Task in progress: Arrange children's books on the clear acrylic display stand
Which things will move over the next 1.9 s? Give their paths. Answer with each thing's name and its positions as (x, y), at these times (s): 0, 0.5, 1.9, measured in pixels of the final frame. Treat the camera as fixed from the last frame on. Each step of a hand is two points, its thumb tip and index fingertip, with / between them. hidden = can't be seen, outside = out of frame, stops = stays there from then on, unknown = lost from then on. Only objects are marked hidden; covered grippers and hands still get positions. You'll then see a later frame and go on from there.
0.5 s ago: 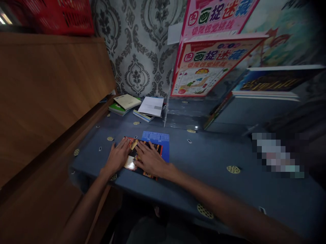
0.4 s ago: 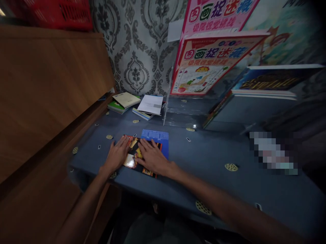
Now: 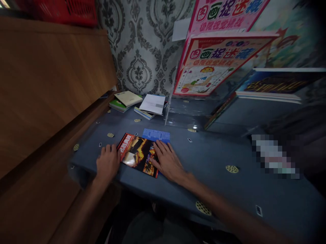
red and black picture book: (139, 154) (144, 153) (147, 152)
left hand: (118, 149)/(116, 146) (125, 141)/(125, 136) (141, 139)/(146, 133)
right hand: (149, 157)/(152, 144) (154, 167)/(157, 154) (141, 172)/(136, 160)

